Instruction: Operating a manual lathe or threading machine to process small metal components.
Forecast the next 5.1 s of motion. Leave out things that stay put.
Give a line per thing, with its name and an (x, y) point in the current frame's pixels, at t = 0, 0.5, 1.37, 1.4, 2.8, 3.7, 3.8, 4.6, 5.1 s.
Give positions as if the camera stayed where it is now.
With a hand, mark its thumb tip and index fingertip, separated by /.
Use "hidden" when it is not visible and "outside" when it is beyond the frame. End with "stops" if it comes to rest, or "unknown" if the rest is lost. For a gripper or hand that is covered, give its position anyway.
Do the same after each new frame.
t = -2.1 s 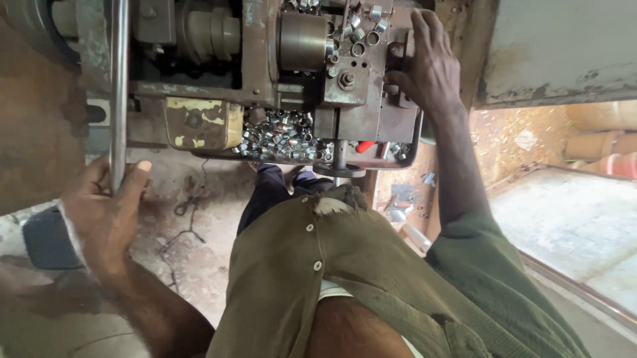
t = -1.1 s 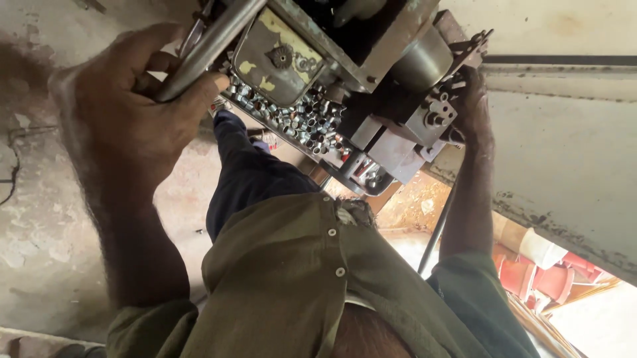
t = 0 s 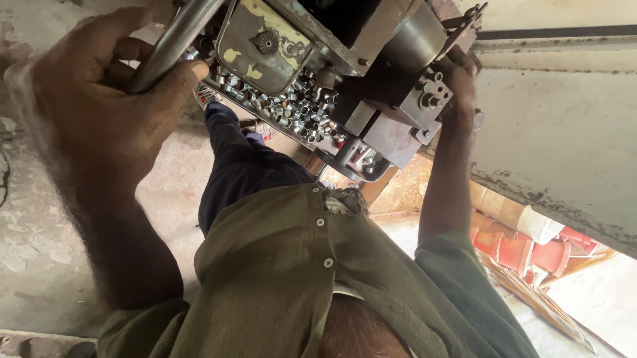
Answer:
long silver lever: (179, 40) (184, 39) (172, 40) (172, 39) (240, 29) (268, 14) (262, 17) (257, 14) (195, 13)
left hand: (170, 64)/(141, 21) (189, 64)/(146, 13) (175, 64)/(141, 21) (172, 66)/(142, 22) (231, 78)/(193, 40) (237, 83)/(198, 40) (238, 81)/(203, 43) (235, 75)/(202, 37) (179, 59)/(154, 23)
right hand: (438, 54)/(434, 44) (482, 74)/(477, 70) (314, 155)/(319, 149) (314, 149)/(316, 141) (345, 62)/(350, 55) (316, 136)/(330, 135) (307, 161)/(318, 157) (381, 236)/(380, 228) (511, 160)/(529, 162)

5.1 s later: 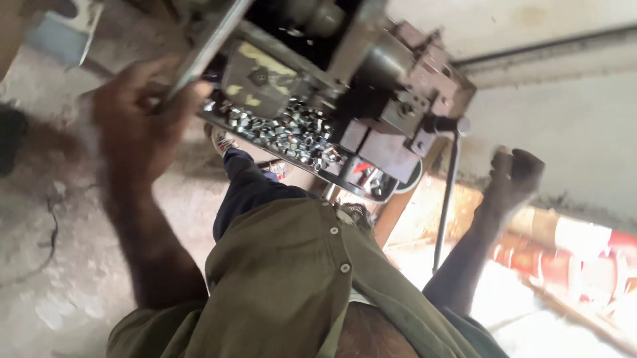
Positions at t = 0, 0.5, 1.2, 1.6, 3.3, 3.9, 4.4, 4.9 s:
long silver lever: (211, 48) (236, 17) (238, 20) (268, 9) hidden hidden outside (221, 18)
dark steel feed lever: (447, 199) (450, 178) (461, 189) (462, 179) (437, 169) (444, 161) (489, 176) (476, 173)
left hand: (199, 84)/(179, 59) (197, 88)/(174, 74) (206, 86)/(197, 75) (217, 77)/(227, 57) unknown
right hand: (497, 153)/(515, 155) (427, 186)/(427, 199) (436, 168)/(439, 184) (424, 181)/(457, 178) (398, 199)/(398, 205) (400, 189)/(407, 191) (418, 191)/(464, 186) (424, 176)/(472, 170)

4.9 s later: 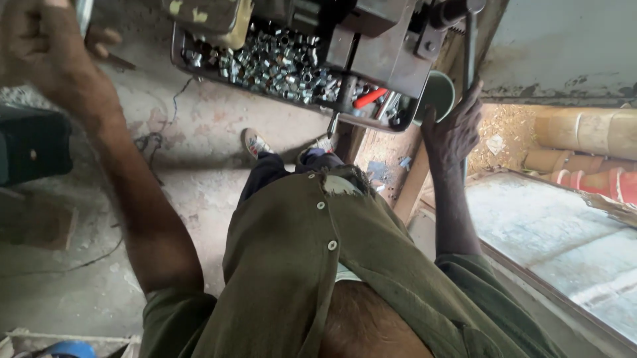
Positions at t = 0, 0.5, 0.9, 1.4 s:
left hand: (58, 20)/(70, 8) (176, 113)/(178, 98) (210, 193)/(209, 183) (235, 223)/(224, 207)
right hand: (429, 107)/(485, 81) (399, 141)/(437, 125) (362, 196)/(384, 182) (374, 199)/(377, 193)

